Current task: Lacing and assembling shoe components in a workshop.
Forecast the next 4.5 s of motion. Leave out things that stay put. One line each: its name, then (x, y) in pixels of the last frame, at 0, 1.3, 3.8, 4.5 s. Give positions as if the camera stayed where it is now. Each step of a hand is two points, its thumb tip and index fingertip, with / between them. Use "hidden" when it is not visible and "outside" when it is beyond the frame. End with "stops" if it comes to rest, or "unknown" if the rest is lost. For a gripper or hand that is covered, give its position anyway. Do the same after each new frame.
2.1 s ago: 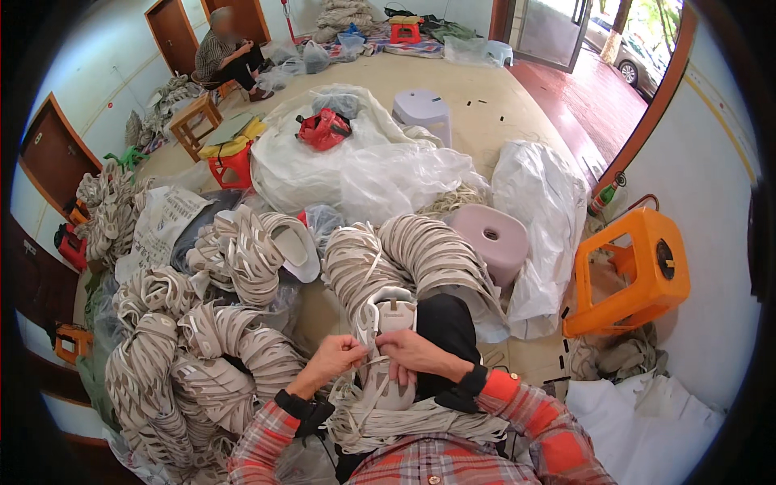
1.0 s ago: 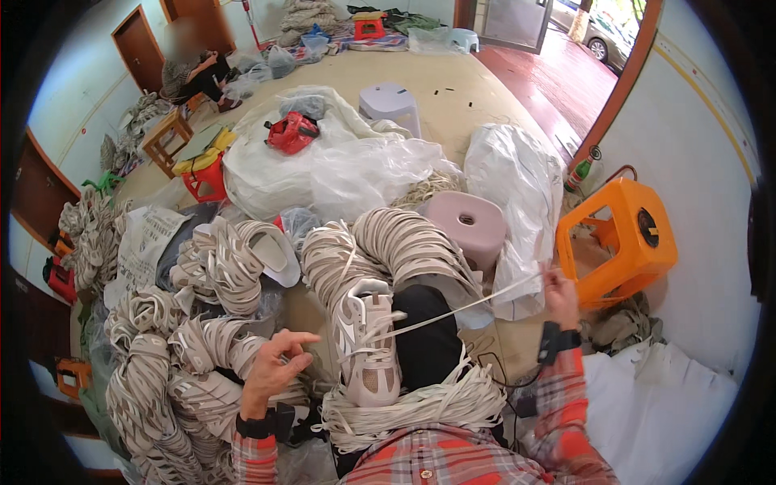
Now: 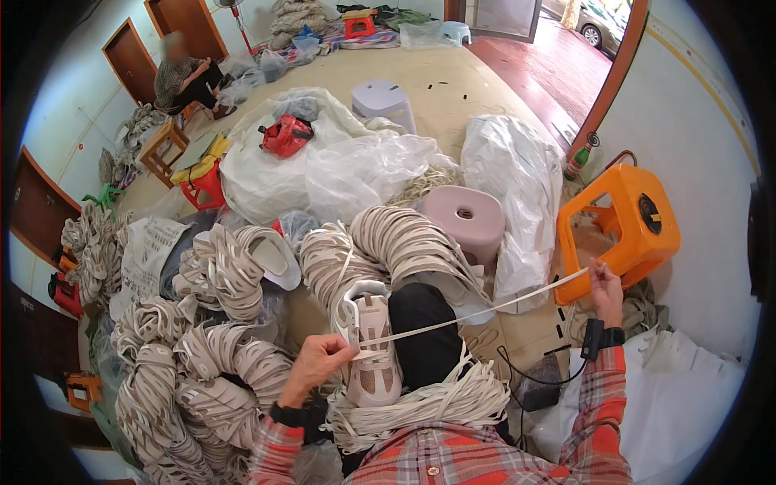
flat cream shoelace: (424, 329) (394, 324) (392, 326) (376, 330)
left hand: (352, 352)/(352, 350) (379, 339)/(380, 331) (372, 308)/(373, 296) (361, 316)/(363, 298)
right hand: (606, 263)/(602, 263) (399, 342)/(394, 334) (405, 326)/(402, 319) (384, 334)/(382, 328)

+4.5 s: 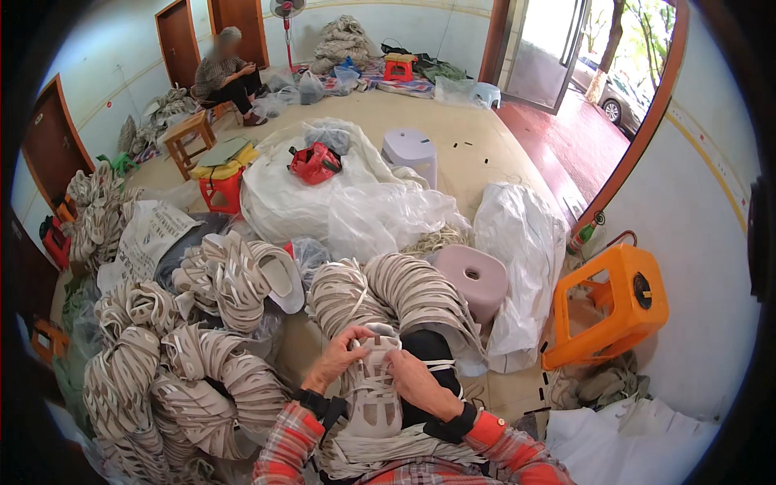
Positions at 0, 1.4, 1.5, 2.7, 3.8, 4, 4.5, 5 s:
flat cream shoelace: (381, 367) (395, 356) (396, 357) (265, 416) (367, 365) (359, 367) (371, 373) (379, 359)
left hand: (369, 352)/(372, 335) (372, 377)/(373, 385) (370, 377)/(372, 384) (214, 340)/(219, 333) (359, 367)/(351, 371) (358, 367)/(350, 376) (361, 381)/(354, 391) (316, 377)/(321, 350)
right hand: (388, 372)/(387, 366) (424, 328)/(421, 317) (428, 324)/(426, 313) (318, 466)/(310, 459) (373, 360)/(364, 361) (368, 363)/(365, 367) (389, 361)/(388, 355) (478, 317)/(473, 319)

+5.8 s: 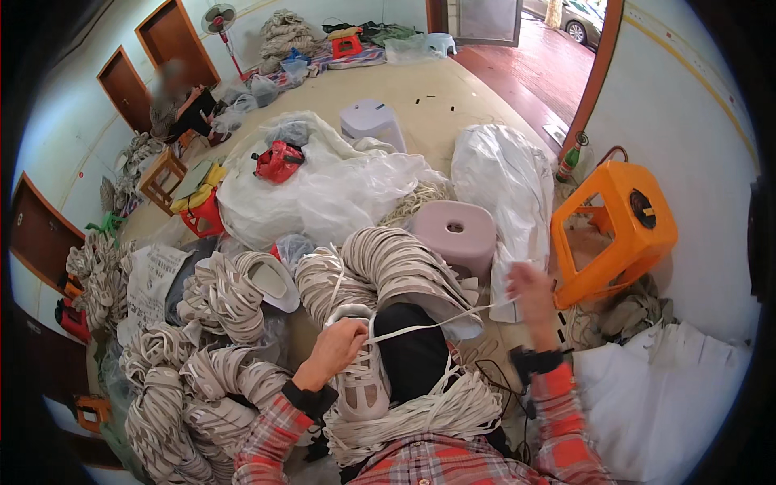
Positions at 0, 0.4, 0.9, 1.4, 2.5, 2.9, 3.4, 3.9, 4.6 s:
beige and white sneaker upper: (360, 366) (363, 363) (356, 348) (358, 360) (361, 354) (361, 361) (363, 366) (358, 359) (358, 359)
flat cream shoelace: (400, 332) (377, 333) (404, 324) (357, 342) (317, 371) (347, 348) (347, 351) (355, 327) (360, 346)
left hand: (364, 337)/(364, 333) (367, 339)/(365, 333) (369, 345)/(369, 340) (323, 339)/(322, 342) (281, 317)/(284, 313) (335, 336)/(330, 335) (336, 339)/(330, 345) (289, 329)/(301, 321) (329, 352)/(336, 344)
right hand: (511, 281)/(506, 271) (387, 338)/(387, 335) (378, 346)/(375, 335) (387, 349)/(390, 343) (345, 385)/(344, 378) (362, 334)/(357, 325) (351, 332)/(349, 326) (412, 289)/(410, 284) (438, 272)/(430, 268)

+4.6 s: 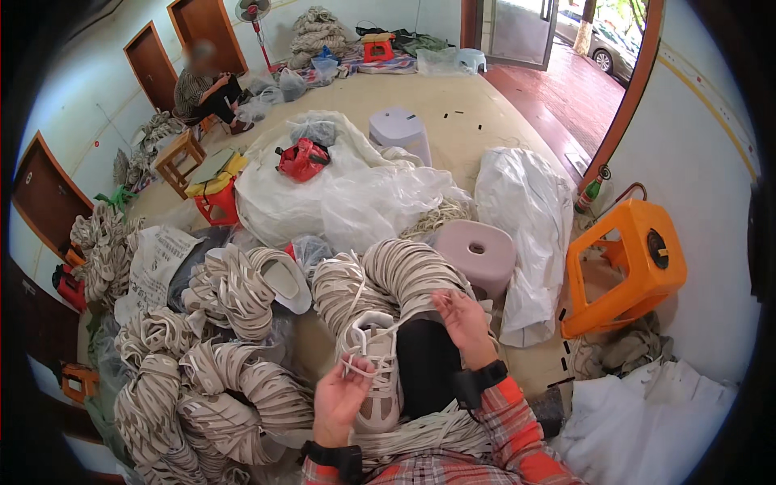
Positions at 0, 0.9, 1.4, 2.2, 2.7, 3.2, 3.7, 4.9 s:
flat cream shoelace: (373, 360) (355, 380) (314, 395) (251, 405) (304, 370) (326, 453) (359, 384) hidden
left hand: (342, 363)/(349, 356) (331, 382)/(331, 375) (294, 401)/(296, 403) (216, 424)/(220, 435) (191, 432)/(190, 433) (229, 350)/(230, 341) (353, 379)/(348, 382) (356, 365)/(355, 373)
right hand: (458, 292)/(451, 288) (378, 376)/(373, 373) (315, 381)/(323, 385) (280, 394)/(284, 390) (348, 347)/(359, 354) (330, 459)/(325, 454) (374, 391)/(368, 380) (366, 369)/(367, 374)

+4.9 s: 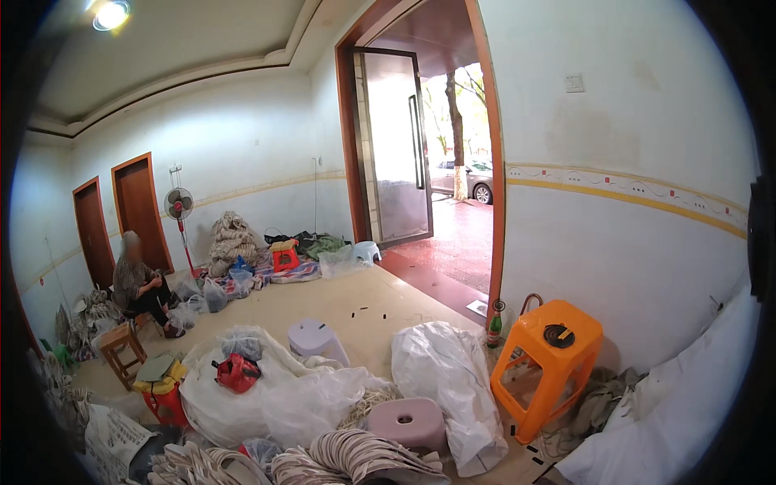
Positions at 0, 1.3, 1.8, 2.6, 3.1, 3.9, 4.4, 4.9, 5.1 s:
right hand: outside (448, 430)/(442, 434) (579, 363)/(571, 363) outside outside outside outside outside outside

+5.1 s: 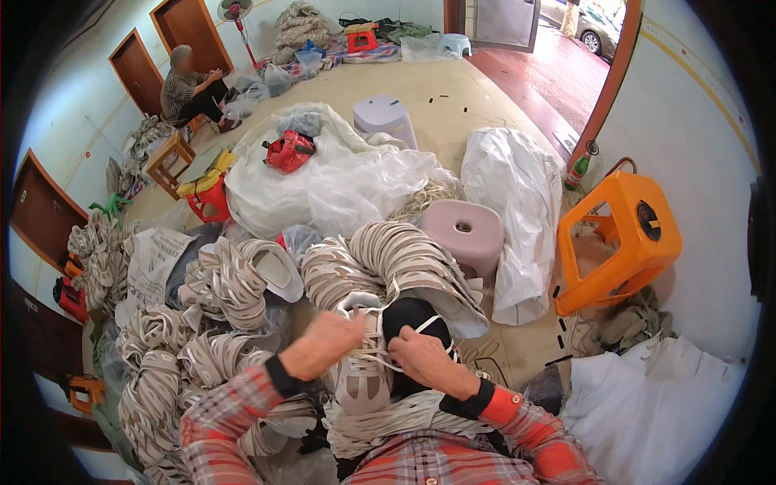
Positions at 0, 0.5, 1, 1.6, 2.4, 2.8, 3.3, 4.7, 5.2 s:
flat cream shoelace: (377, 352) (353, 347) (268, 355) (347, 358) (350, 347) (349, 346) (350, 347) (396, 327) (423, 338)
left hand: (353, 339)/(352, 330) (255, 329)/(261, 328) (66, 296)/(66, 288) (335, 350)/(335, 351) (345, 345)/(342, 351) (346, 346)/(340, 350) (344, 347)/(345, 348) (347, 348)/(340, 343) (345, 350)/(348, 345)
right hand: (392, 358)/(396, 350) (406, 379)/(418, 369) (344, 359)/(346, 356) (361, 359)/(358, 351) (374, 365)/(357, 345) (359, 348)/(357, 342) (359, 349)/(359, 342) (531, 254)/(526, 252) (638, 263)/(638, 263)

